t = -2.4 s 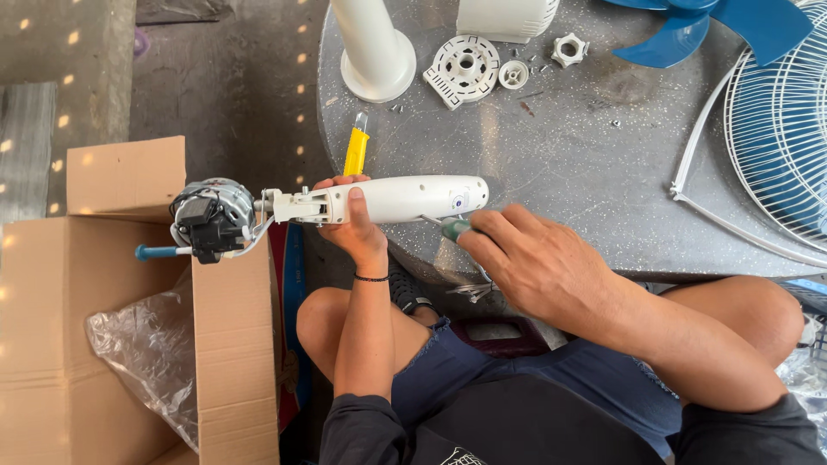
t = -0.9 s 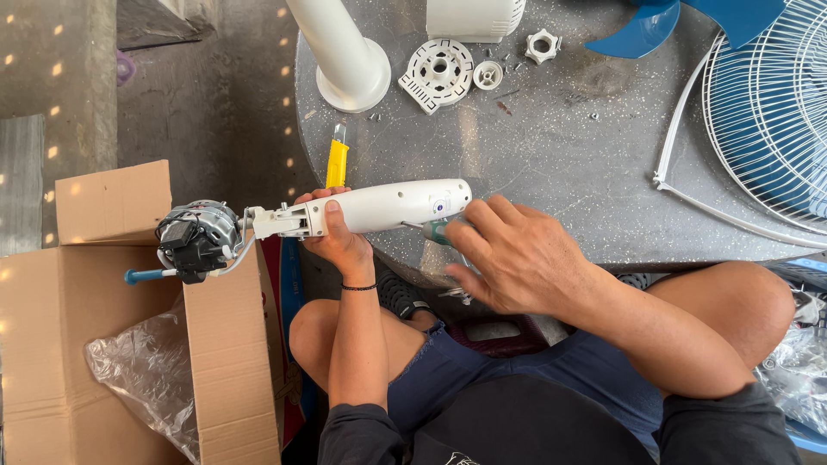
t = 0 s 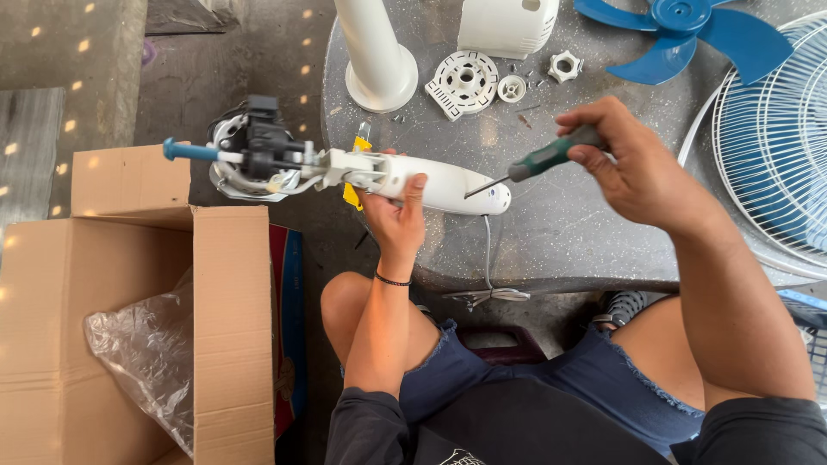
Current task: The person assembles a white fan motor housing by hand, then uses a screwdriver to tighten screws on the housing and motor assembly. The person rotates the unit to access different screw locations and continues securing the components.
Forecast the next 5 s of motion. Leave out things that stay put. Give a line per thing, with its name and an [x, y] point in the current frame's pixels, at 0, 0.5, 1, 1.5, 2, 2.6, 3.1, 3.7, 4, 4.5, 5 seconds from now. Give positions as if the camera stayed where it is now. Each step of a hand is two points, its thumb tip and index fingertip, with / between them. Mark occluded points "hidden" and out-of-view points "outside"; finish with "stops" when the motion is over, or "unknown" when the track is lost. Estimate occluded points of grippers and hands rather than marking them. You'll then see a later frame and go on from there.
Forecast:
white fan neck housing with motor: [381, 174] [480, 103] [490, 156] [501, 146] [503, 148] [494, 85] [495, 94] [493, 93] [492, 92] [376, 159] [354, 166]
green-handled screwdriver: [532, 165] [577, 181] [576, 209] [574, 196] [578, 196] [575, 161] [576, 177] [574, 189] [577, 191] [540, 231] [554, 219]
left hand: [421, 178]/[378, 156] [525, 150]/[480, 108] [523, 186]/[511, 155] [533, 180]/[515, 143] [535, 183]/[514, 145] [526, 122]/[502, 76] [524, 143]/[501, 101] [523, 146]/[504, 100] [518, 146]/[502, 97] [437, 185]/[421, 141] [419, 179]/[398, 138]
right hand: [573, 151]/[569, 128] [622, 179]/[616, 182] [617, 200]/[613, 206] [618, 183]/[612, 186] [606, 211]/[611, 188] [595, 176]/[602, 156] [589, 194]/[599, 172] [576, 209]/[594, 177] [579, 205]/[594, 182] [560, 252]/[573, 242] [571, 241]/[590, 230]

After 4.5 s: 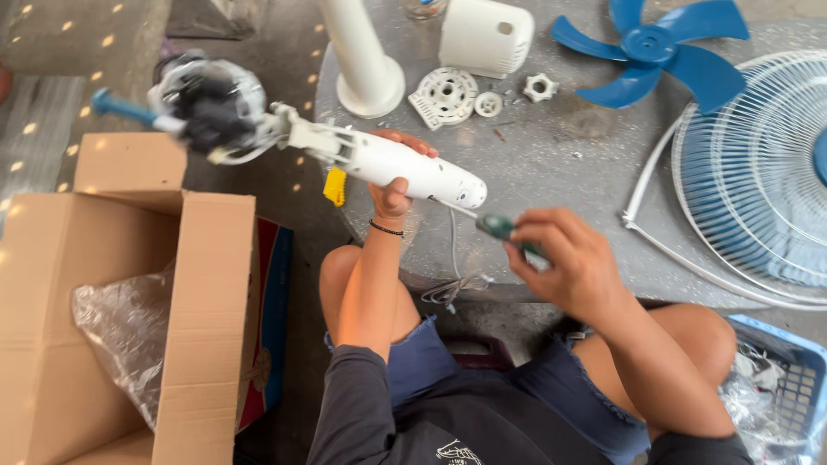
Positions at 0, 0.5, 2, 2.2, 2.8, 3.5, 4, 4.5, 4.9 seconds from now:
white fan neck housing with motor: [351, 151] [330, 156] [466, 175] [471, 175] [472, 174] [479, 174] [474, 172] [482, 180] [490, 198]
green-handled screwdriver: [492, 226] [503, 215] [634, 213] [627, 213] [630, 215] [563, 144] [572, 142] [602, 144] [617, 83]
left hand: [407, 181]/[397, 140] [390, 173]/[374, 134] [507, 183]/[499, 166] [513, 183]/[499, 163] [494, 175]/[493, 174] [499, 176]/[492, 208] [496, 130]/[483, 125] [511, 213]/[505, 166] [502, 220]/[510, 189]
right hand: [511, 248]/[520, 237] [519, 238]/[533, 226] [656, 229]/[675, 230] [648, 229]/[666, 229] [653, 231]/[668, 231] [582, 154]/[592, 149] [590, 156]/[599, 153] [616, 161]/[629, 154] [630, 85]/[649, 76]

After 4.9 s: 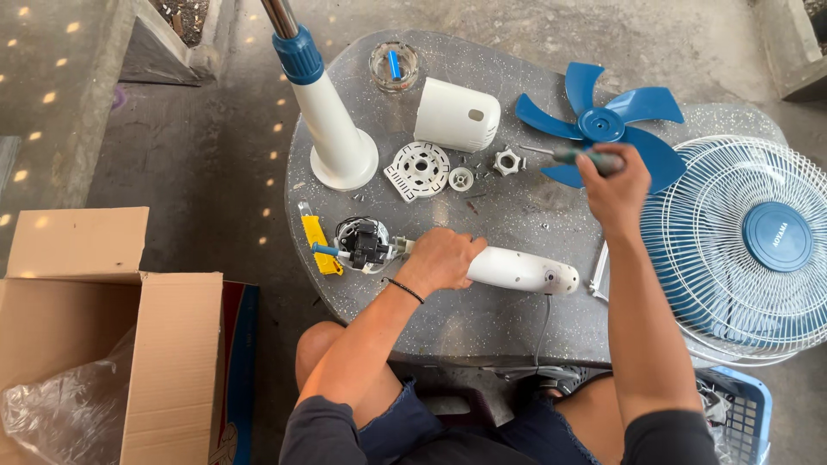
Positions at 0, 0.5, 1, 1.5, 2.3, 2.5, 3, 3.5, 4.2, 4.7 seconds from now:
green-handled screwdriver: [569, 156] [556, 152] [578, 146] [573, 255] [565, 264] [564, 264] [560, 263] [560, 269] [589, 306] [563, 304]
left hand: [467, 282]/[473, 253] [459, 285]/[475, 254] [468, 307]/[470, 263] [496, 267]/[478, 238] [492, 257]/[488, 248] [490, 260]/[490, 249] [488, 259]/[496, 249] [490, 258]/[493, 245] [471, 295]/[480, 254] [472, 295]/[488, 252]
right hand: [580, 160]/[597, 152] [565, 148]/[581, 141] [597, 146]/[611, 142] [611, 258]/[618, 251] [599, 266]/[604, 259] [598, 264]/[602, 259] [596, 260]/[597, 257] [585, 289]/[604, 276] [612, 321]/[640, 303] [572, 326]/[590, 306]

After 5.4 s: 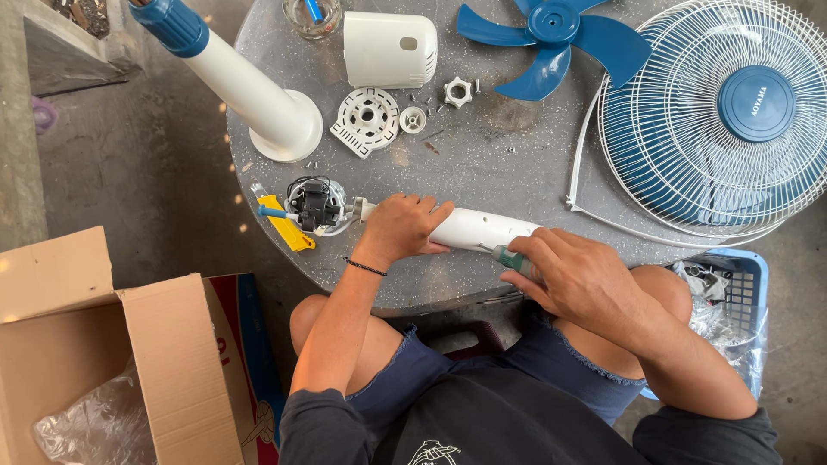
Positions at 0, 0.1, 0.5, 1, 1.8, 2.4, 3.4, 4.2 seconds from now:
right hand: [508, 277]/[517, 247] [513, 279]/[520, 248] [524, 267]/[527, 243] [527, 267]/[524, 235] [517, 262]/[521, 236] [512, 264]/[517, 240] [504, 246]/[525, 227] [516, 256]/[519, 233]

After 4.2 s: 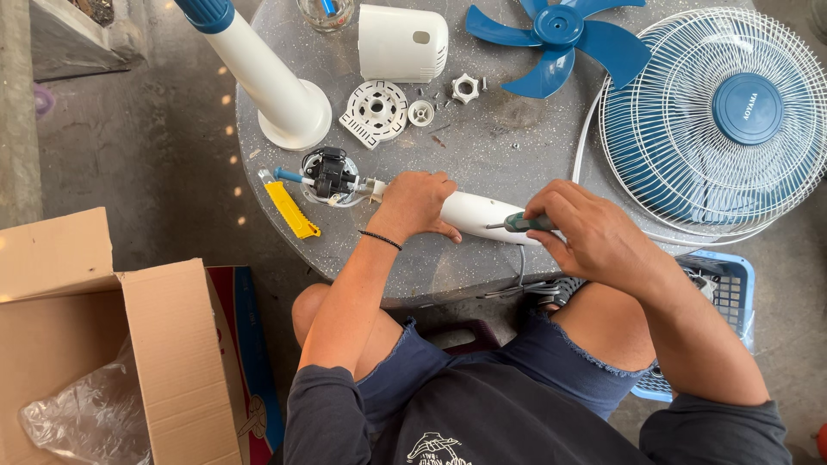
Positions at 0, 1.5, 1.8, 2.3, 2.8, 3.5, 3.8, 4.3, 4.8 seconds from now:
left hand: [457, 249]/[442, 198] [460, 246]/[444, 198] [458, 246]/[444, 197] [460, 240]/[450, 186] [410, 214]/[383, 202] [446, 204]/[432, 182] stops
right hand: [529, 238]/[533, 215] [534, 232]/[531, 205] [530, 234]/[532, 216] [533, 223]/[545, 200] [537, 235]/[539, 212] [539, 247]/[537, 222] [526, 242]/[541, 217] [527, 246]/[536, 220] [537, 246]/[523, 236]

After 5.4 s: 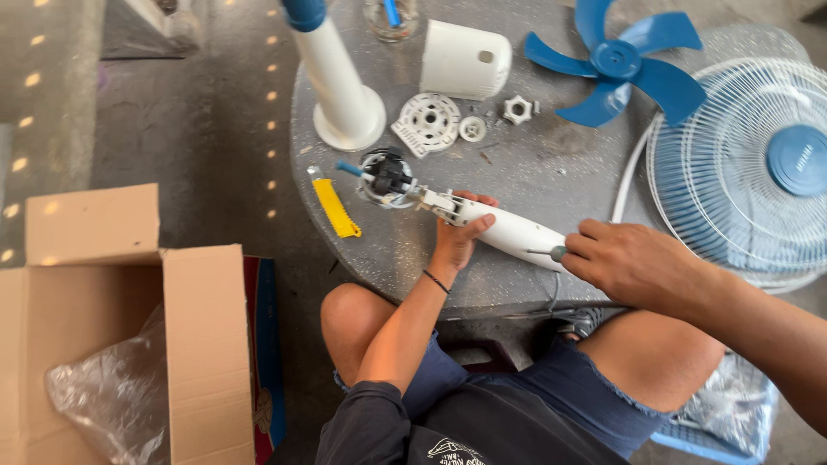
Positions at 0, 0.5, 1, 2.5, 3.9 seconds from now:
white fan neck housing with motor: [469, 214] [472, 214] [493, 211] [463, 202] [470, 201]
left hand: [490, 221]/[475, 198] [497, 227]/[496, 215] [521, 230]/[514, 210] [490, 207]/[473, 187] [493, 208]/[476, 186]
right hand: [591, 273]/[567, 259] [489, 241]/[461, 235] [468, 244]/[453, 231] [588, 258]/[564, 241] [589, 258]/[568, 240]

